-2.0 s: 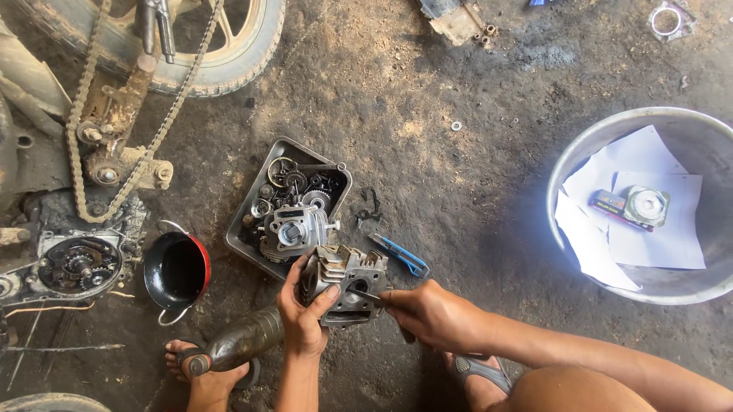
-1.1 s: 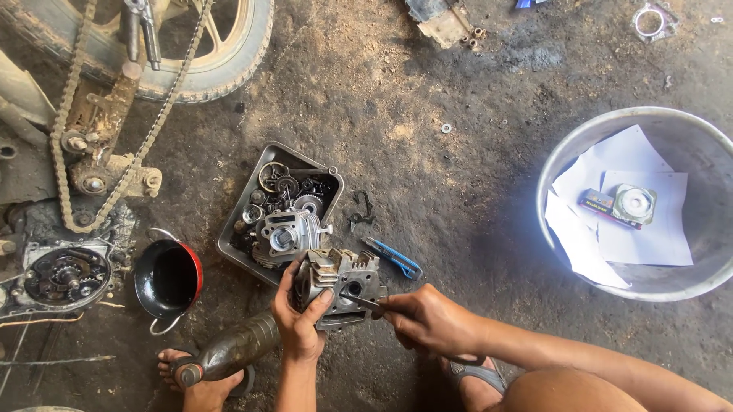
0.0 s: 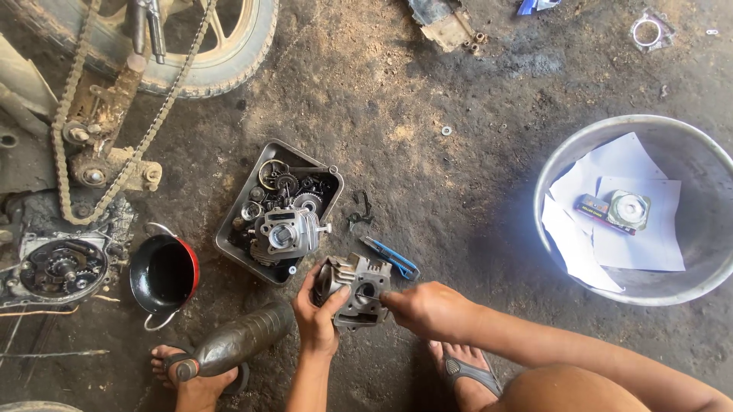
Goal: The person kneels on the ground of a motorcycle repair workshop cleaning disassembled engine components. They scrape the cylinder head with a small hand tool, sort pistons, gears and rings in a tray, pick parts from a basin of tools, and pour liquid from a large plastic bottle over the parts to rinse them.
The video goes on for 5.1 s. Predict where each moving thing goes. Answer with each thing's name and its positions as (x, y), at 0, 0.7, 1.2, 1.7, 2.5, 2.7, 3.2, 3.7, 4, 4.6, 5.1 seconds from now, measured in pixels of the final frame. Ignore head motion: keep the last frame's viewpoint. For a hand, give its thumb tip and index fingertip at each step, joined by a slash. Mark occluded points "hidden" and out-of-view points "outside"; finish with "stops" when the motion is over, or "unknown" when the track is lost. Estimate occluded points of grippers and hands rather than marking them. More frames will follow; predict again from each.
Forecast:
finned cylinder head: (355, 292) (360, 291) (363, 294) (365, 297) (347, 297) (347, 299) (346, 301) (356, 295) (360, 297) (327, 338) (327, 338)
scissor blade with black handle: (378, 300) (379, 293) (381, 292) (390, 297) (418, 271) (419, 268) (423, 268) (435, 303) (429, 308) (417, 307) (412, 290)
left hand: (345, 295)/(331, 261) (340, 283)/(338, 271) (346, 285)/(345, 275) (350, 289)/(350, 281) (356, 306)/(325, 273) (363, 326)/(336, 287) (365, 319)/(323, 287) (367, 324)/(324, 278) (364, 328)/(336, 277) (343, 300)/(331, 278) (289, 256)/(247, 240)
right hand: (393, 318)/(384, 309) (388, 305)/(404, 300) (390, 302)/(402, 303) (400, 307)/(412, 306) (415, 275)/(424, 276) (418, 273)/(424, 274) (418, 270)/(424, 271) (405, 273)/(403, 280) (404, 264)/(398, 292) (400, 302)/(403, 306) (404, 295)/(413, 283)

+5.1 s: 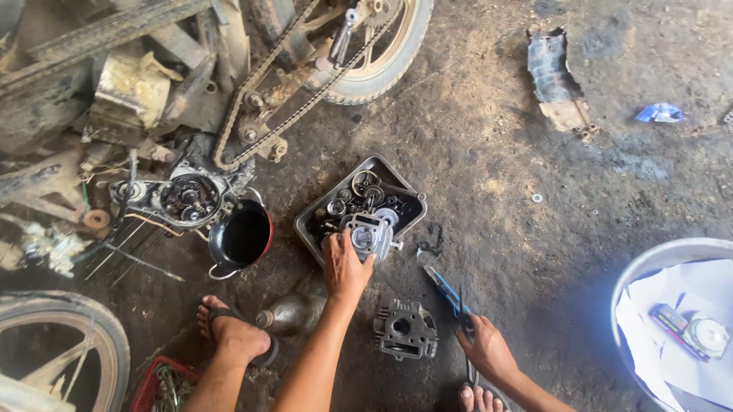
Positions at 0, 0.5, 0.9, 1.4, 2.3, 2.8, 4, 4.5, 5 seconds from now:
silver cylinder block: (370, 237) (368, 236) (369, 232) (369, 233) (437, 320) (442, 332) (363, 248) (361, 248) (362, 262)
left hand: (374, 256)/(346, 229) (373, 235)/(339, 227) (389, 237)/(343, 208) (385, 250)/(348, 209) (435, 349)/(445, 273) (432, 358)/(447, 289) (370, 254)/(345, 221) (364, 253)/(343, 239) (354, 249)/(335, 238)
right hand: (458, 333)/(468, 325) (465, 329)/(470, 315) (465, 329)/(468, 316) (463, 324)/(467, 312) (451, 319)/(464, 280) (452, 327)/(469, 295) (393, 256)/(389, 256) (401, 270)/(399, 267) (414, 206)/(423, 190)

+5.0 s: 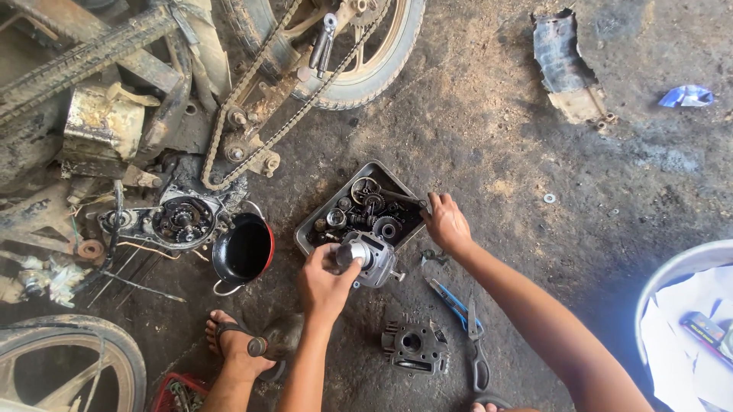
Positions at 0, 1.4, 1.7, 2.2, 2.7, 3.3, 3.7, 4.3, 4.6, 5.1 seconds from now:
scissor blade with black handle: (476, 349) (476, 349) (476, 349) (476, 349) (476, 349) (476, 349) (476, 349) (476, 349) (476, 349) (473, 319)
silver cylinder block: (372, 261) (372, 261) (372, 261) (372, 261) (372, 261) (358, 269) (362, 264) stops
metal piston: (352, 255) (300, 340) (283, 321) (307, 266) (334, 259) hidden hidden (306, 214) (308, 223) (250, 341)
silver combination wrench: (407, 199) (493, 295) stops
left hand: (357, 264)/(338, 251) (308, 378)/(295, 299) (272, 347)/(265, 274) (291, 280)/(298, 251) (334, 275)/(327, 249) (288, 245)/(291, 237) (317, 244)/(333, 232) (313, 233)/(305, 204) (312, 243)/(306, 216) (267, 366)/(249, 338)
right hand: (422, 211)/(432, 194) outside/(327, 340) (304, 369)/(278, 272) (318, 291)/(315, 249) (340, 281)/(342, 245) (361, 288)/(358, 248) (389, 235)/(395, 219) (425, 248)/(423, 239) (454, 299)/(475, 304) (455, 304)/(460, 291)

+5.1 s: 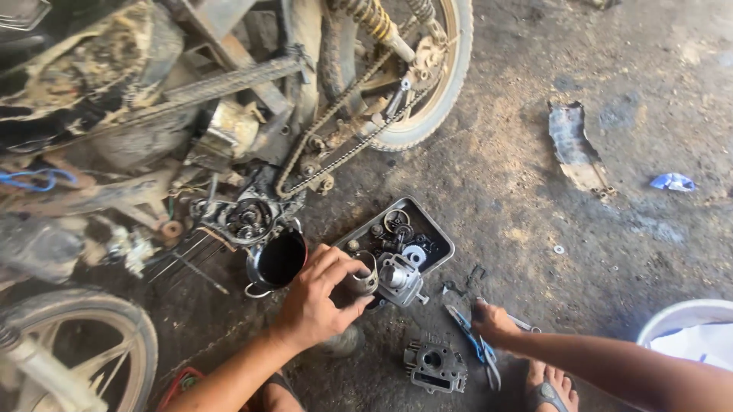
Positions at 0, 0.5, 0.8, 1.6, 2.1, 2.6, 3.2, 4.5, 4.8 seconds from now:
scissor blade with black handle: (486, 338) (403, 322) (402, 321) (512, 321) (530, 324) (524, 319) (518, 314) (407, 359) (438, 338)
metal piston: (360, 278) (352, 321) (351, 321) (377, 325) (382, 328) (384, 333) (386, 339) (395, 349) (398, 345)
left hand: (368, 300)/(361, 274) (362, 348)/(353, 318) (363, 348)/(358, 315) (395, 338)/(384, 313) (396, 349)/(387, 323) (396, 352)/(391, 325) (397, 359)/(395, 327) (398, 372)/(392, 344) (398, 363)/(393, 339)
right hand: (470, 323)/(475, 312) (418, 337)/(398, 321) (416, 342)/(396, 321) (413, 346)/(415, 331) (410, 349)/(409, 345) (414, 347)/(407, 347) (413, 359)/(411, 350) (414, 365)/(407, 367) (411, 359)/(413, 364)

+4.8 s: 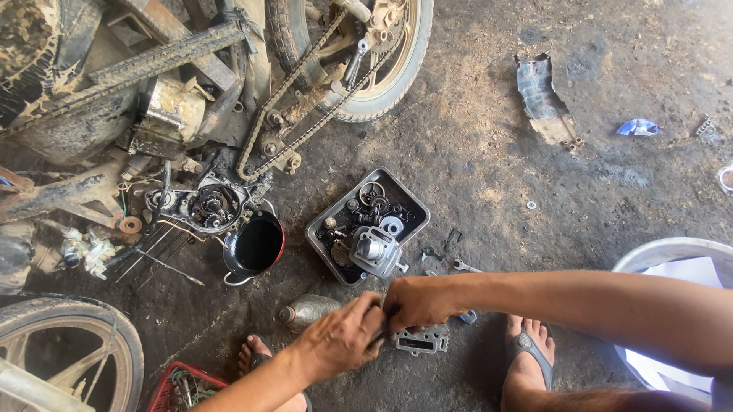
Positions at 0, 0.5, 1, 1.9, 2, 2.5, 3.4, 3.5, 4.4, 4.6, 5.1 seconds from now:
scissor blade with black handle: (415, 310) (469, 266) (446, 266) (426, 191) (397, 178) (392, 179) (444, 203) stops
metal piston: (379, 320) (353, 314) (369, 345) (333, 218) (325, 198) (300, 191) (366, 165) (391, 168) (415, 164) stops
left hand: (380, 338)/(373, 315) (373, 342)/(367, 301) (376, 358)/(373, 348) (355, 244)/(336, 222) (344, 225)/(328, 205) (322, 225)/(313, 207) (356, 206)/(339, 168) (346, 212)/(332, 180) (324, 227)/(317, 207) (328, 230)/(322, 209) (322, 230)/(317, 210)
right hand: (392, 333)/(396, 337) (387, 327)/(384, 317) (386, 352)/(408, 341) (357, 239)/(361, 235) (344, 218)/(350, 213) (355, 202)/(354, 200) (373, 181)/(384, 185) (399, 181)/(416, 182) (378, 213)/(387, 206) (375, 219)/(378, 211) (391, 178)/(397, 176)

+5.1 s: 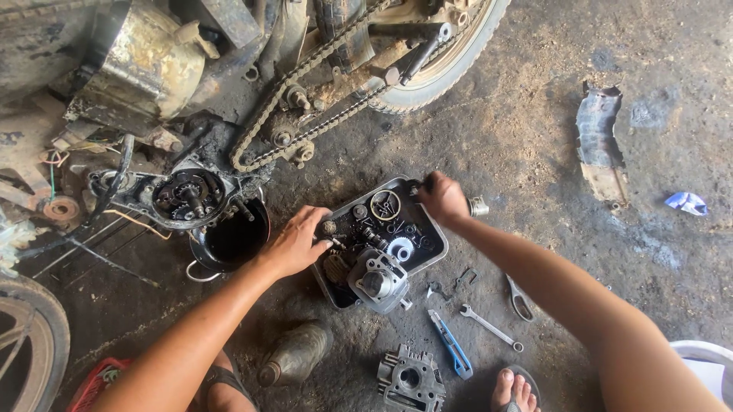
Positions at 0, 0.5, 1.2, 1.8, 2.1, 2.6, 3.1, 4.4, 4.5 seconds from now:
dark round gear: (426, 183) (463, 185) (463, 185) (463, 185) (463, 185) (463, 185) (463, 185) hidden hidden
small black roller: hidden hidden hidden hidden (462, 175) (502, 141) (502, 141) hidden hidden
left hand: (328, 244)/(326, 215) (326, 244)/(326, 214) (324, 249)/(325, 219) (322, 250)/(322, 219) (316, 251)/(316, 219) (310, 251)/(311, 223) (303, 254)/(302, 226) outside outside
right hand: (421, 188)/(428, 186) (417, 221)/(410, 212) (437, 246)/(419, 231) (437, 225)/(444, 199) (449, 196)/(454, 174) (376, 236)/(386, 220) (375, 302)/(375, 247) unknown

